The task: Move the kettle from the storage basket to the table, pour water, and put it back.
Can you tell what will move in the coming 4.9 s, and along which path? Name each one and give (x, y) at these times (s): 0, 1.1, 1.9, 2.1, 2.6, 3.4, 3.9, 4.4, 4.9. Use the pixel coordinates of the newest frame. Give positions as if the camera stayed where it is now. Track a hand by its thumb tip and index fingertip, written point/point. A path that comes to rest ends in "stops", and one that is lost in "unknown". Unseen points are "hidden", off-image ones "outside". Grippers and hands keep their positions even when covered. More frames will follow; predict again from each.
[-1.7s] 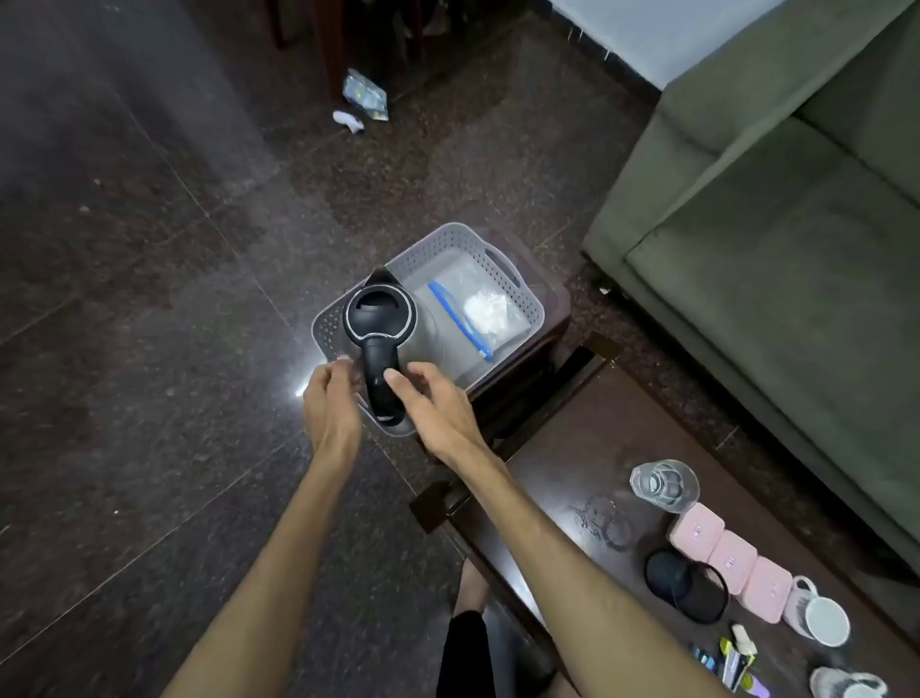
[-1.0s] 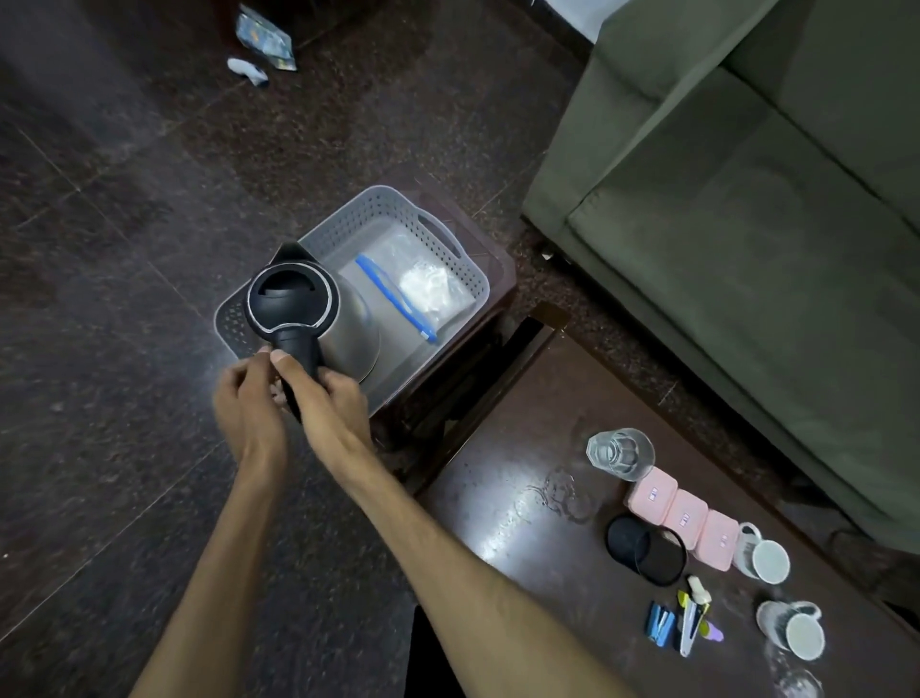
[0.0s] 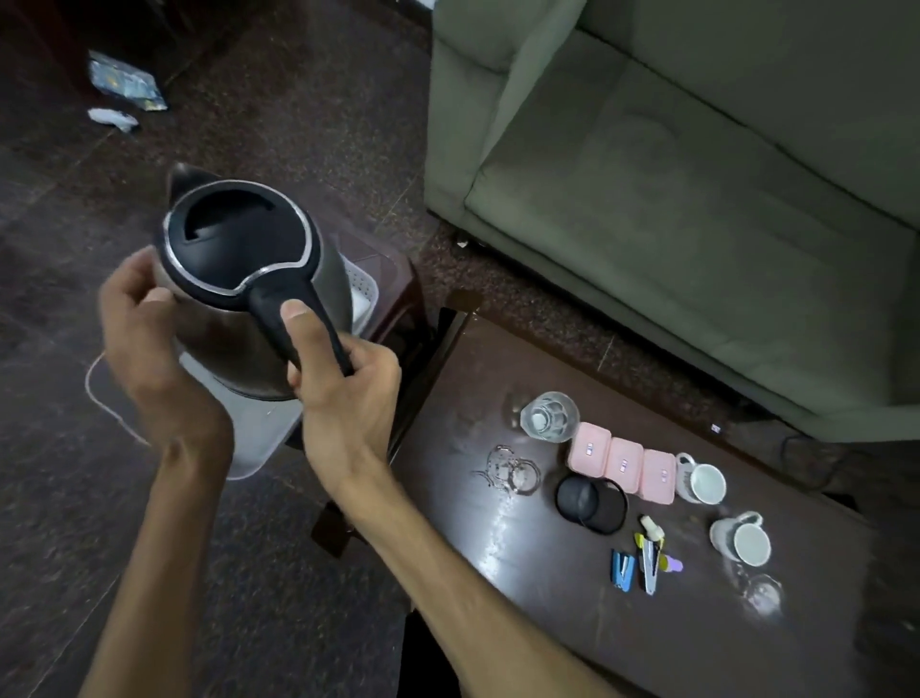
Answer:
steel kettle with black lid and handle: (256, 285) (664, 481) (601, 527) (587, 527) (572, 518) (567, 509) (566, 510) (562, 513) (562, 517)
left hand: (165, 291)/(182, 261) (614, 434)/(602, 411) (560, 456)/(561, 456) (553, 453)/(553, 456) (551, 433)/(546, 448) (550, 422)/(542, 444) stops
right hand: (282, 304)/(303, 394) (724, 493)/(693, 542) (649, 505)/(619, 545) (632, 499)/(609, 539) (627, 477)/(599, 505) (628, 460)/(599, 482) (630, 458)/(601, 479) (629, 460)/(596, 483) (630, 469)/(595, 492)

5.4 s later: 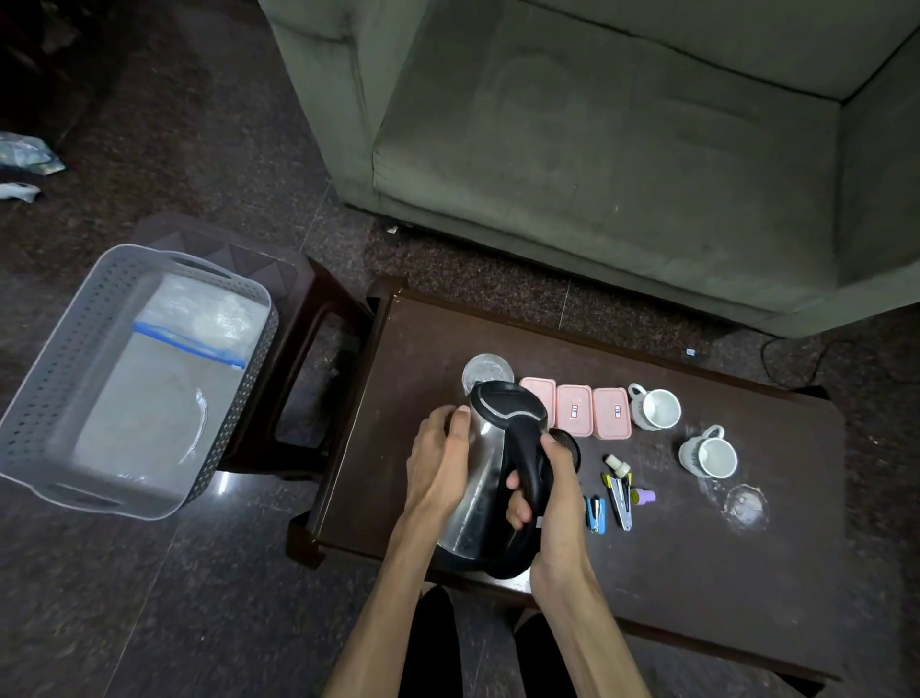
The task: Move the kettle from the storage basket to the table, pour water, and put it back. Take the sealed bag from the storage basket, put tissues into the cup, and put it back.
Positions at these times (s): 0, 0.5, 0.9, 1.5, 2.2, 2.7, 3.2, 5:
steel kettle with black lid and handle: (496, 472) (461, 437) (250, 381) (53, 416) (86, 415) (95, 410) stops
clear zip bag with blue seal: (198, 321) (198, 321) (198, 321) (198, 321) (198, 321) (168, 314) (148, 324) (774, 492)
folded white tissues: (221, 319) (221, 319) (221, 319) (221, 319) (221, 319) (200, 334) (176, 350) hidden
left hand: (460, 407)/(464, 406) (406, 412)/(404, 394) (75, 382)/(170, 376) outside outside (108, 474)/(120, 467) (130, 452)/(143, 444) (743, 497)/(766, 492)
right hand: (543, 433)/(513, 475) (505, 439)/(496, 502) (231, 384)/(268, 459) (11, 421)/(76, 457) (102, 374)/(144, 419) (189, 327)/(200, 322) (171, 327)/(176, 335) unknown

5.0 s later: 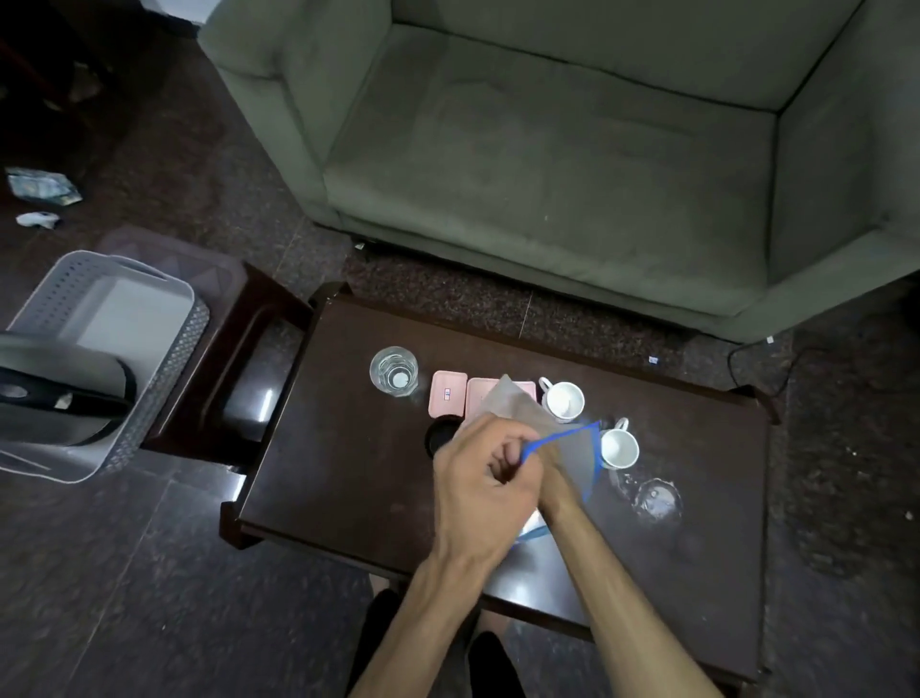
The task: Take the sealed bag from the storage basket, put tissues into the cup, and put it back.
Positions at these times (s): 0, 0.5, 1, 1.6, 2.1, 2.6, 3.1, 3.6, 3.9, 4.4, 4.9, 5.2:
clear zip bag with blue seal: (553, 446) (525, 432) (469, 375) (424, 382) (370, 368) (322, 356) (213, 314) (285, 341) (332, 371) (345, 395) (338, 390) (291, 344)
folded white tissues: hidden hidden (523, 376) (546, 391) (454, 388) (367, 385) (244, 320) (404, 352) (470, 421) (449, 434) hidden hidden
left hand: (521, 449)/(534, 442) (496, 440)/(506, 430) (441, 383)/(470, 377) (365, 370)/(385, 355) unknown

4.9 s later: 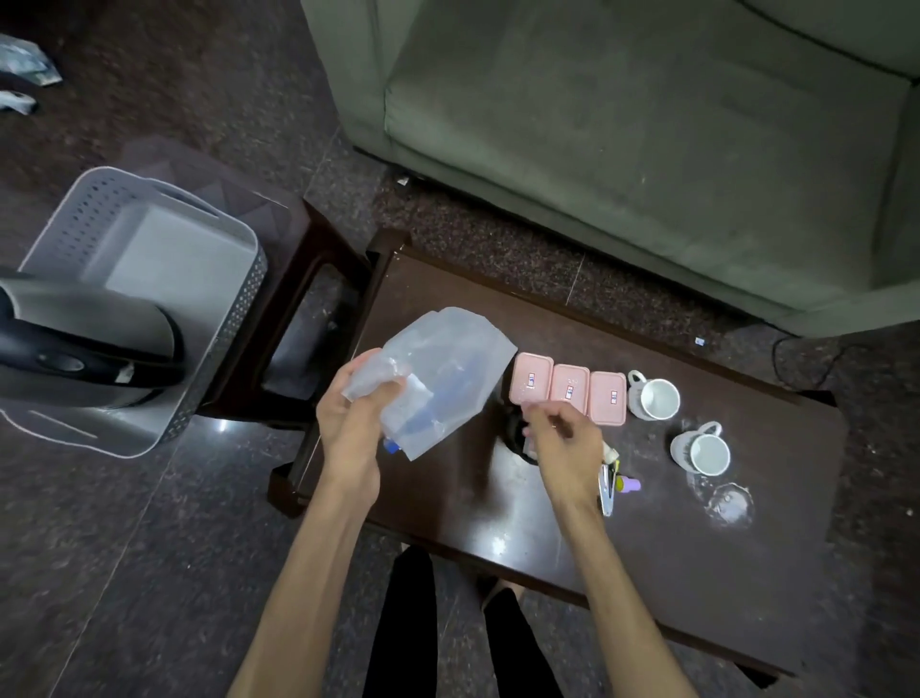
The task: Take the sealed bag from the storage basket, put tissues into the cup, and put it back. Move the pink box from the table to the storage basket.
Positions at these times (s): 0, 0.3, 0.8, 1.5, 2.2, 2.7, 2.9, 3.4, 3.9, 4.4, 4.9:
clear zip bag with blue seal: (436, 377) (396, 322) (208, 245) (176, 255) (157, 255) stops
small pink box: (530, 379) (530, 379) (530, 379) (530, 379) (530, 379) (530, 379) (530, 379) (530, 379) (534, 393) (543, 371) (463, 257)
small pink box: (569, 387) (569, 387) (569, 387) (569, 387) (569, 387) (569, 387) (569, 387) (569, 387) (562, 395) (577, 379) (534, 275)
left hand: (403, 376)/(390, 353) (345, 348)/(335, 322) (166, 306)/(122, 303) (210, 258)/(171, 238) (195, 259)/(178, 241) (435, 350)/(442, 335) (522, 396)/(527, 390) (536, 395)/(542, 386) (547, 361)/(550, 351) (550, 350)/(562, 346) (437, 250)/(441, 234)
right hand: (530, 407)/(526, 412) (386, 311)/(392, 307) (161, 229)/(156, 212) (149, 234)/(152, 219) (194, 255)/(186, 236) (456, 341)/(443, 340) (567, 391)/(556, 386) (620, 414)/(614, 394) (572, 418)/(574, 353) (594, 387)/(585, 353) (541, 278)/(549, 257)

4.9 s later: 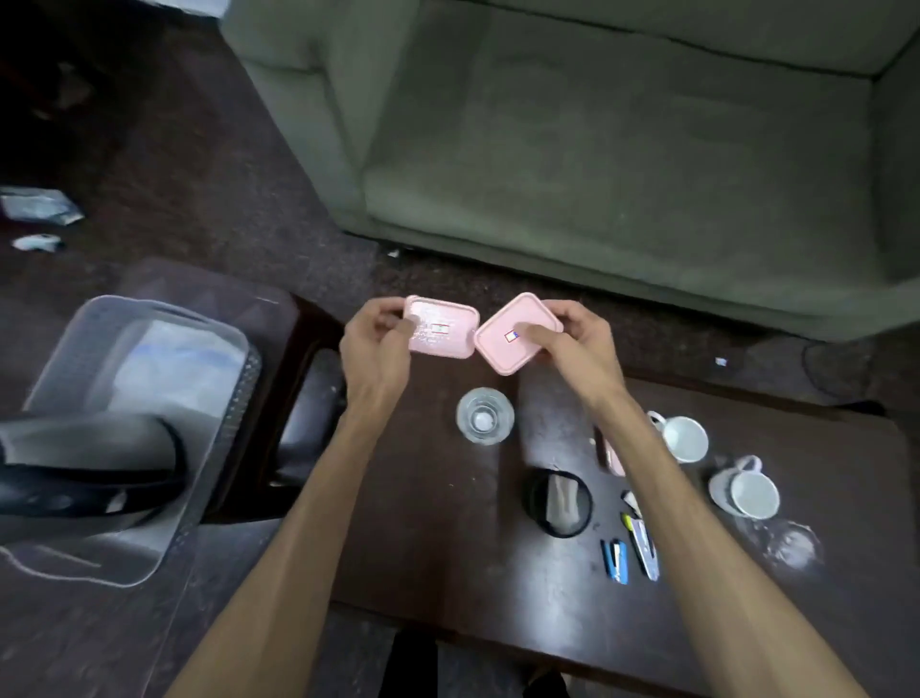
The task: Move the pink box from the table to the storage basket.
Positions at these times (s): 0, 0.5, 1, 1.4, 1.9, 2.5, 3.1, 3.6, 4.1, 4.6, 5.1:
small pink box: (440, 327) (196, 368) (171, 358) stops
small pink box: (516, 332) (234, 338) (193, 366) (204, 381) stops
small pink box: (611, 455) (611, 455) (611, 455) (611, 455) (611, 455) (618, 447) (626, 438) (611, 408) (318, 333) (107, 368) (162, 345)
left hand: (411, 326)/(414, 309) (183, 405)/(186, 401) (144, 390)/(152, 387) (145, 390)/(148, 388) (149, 391)/(142, 405) (507, 391)/(517, 385) (613, 438)/(599, 403) (599, 414)/(588, 387) (303, 350)/(294, 328) (109, 400)/(88, 379) (159, 379)/(150, 341)
right hand: (522, 335)/(528, 313) (236, 334)/(235, 310) (191, 350)/(186, 344) (210, 362)/(212, 345) (228, 360)/(236, 357) (575, 400)/(571, 388) (620, 469)/(646, 444) (602, 428)/(625, 407) (301, 352)/(332, 319) (97, 389)/(122, 347) (184, 366)/(193, 339)

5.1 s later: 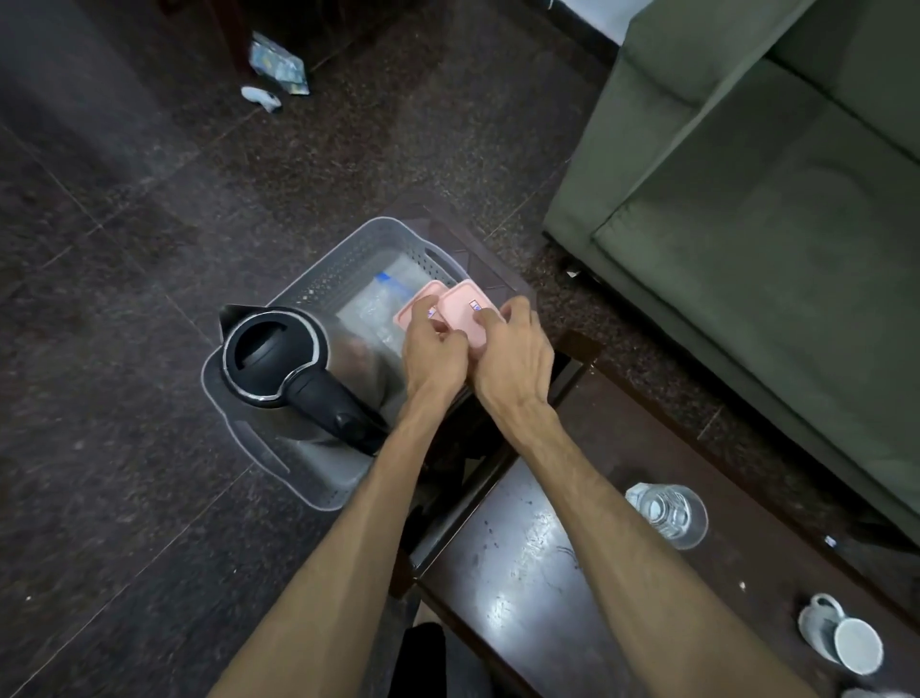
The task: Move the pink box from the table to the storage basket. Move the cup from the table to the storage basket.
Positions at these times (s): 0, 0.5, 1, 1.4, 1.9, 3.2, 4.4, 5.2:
white mug: (845, 639) (845, 639) (845, 639) (845, 639) (850, 644) (702, 433) (373, 272) hidden
white mug: outside outside outside outside outside (763, 479) (396, 244) (392, 266)
left hand: (457, 345)/(448, 297) (485, 351)/(472, 330) (760, 552)/(767, 548) (884, 689)/(880, 657) (879, 689)/(882, 621) (742, 482)/(706, 426) (364, 280)/(350, 246) (372, 299)/(356, 255)
right hand: (471, 338)/(482, 313) (530, 401)/(536, 376) (783, 571)/(775, 557) outside outside (750, 495)/(790, 472) (388, 260)/(406, 237) (391, 282)/(397, 238)

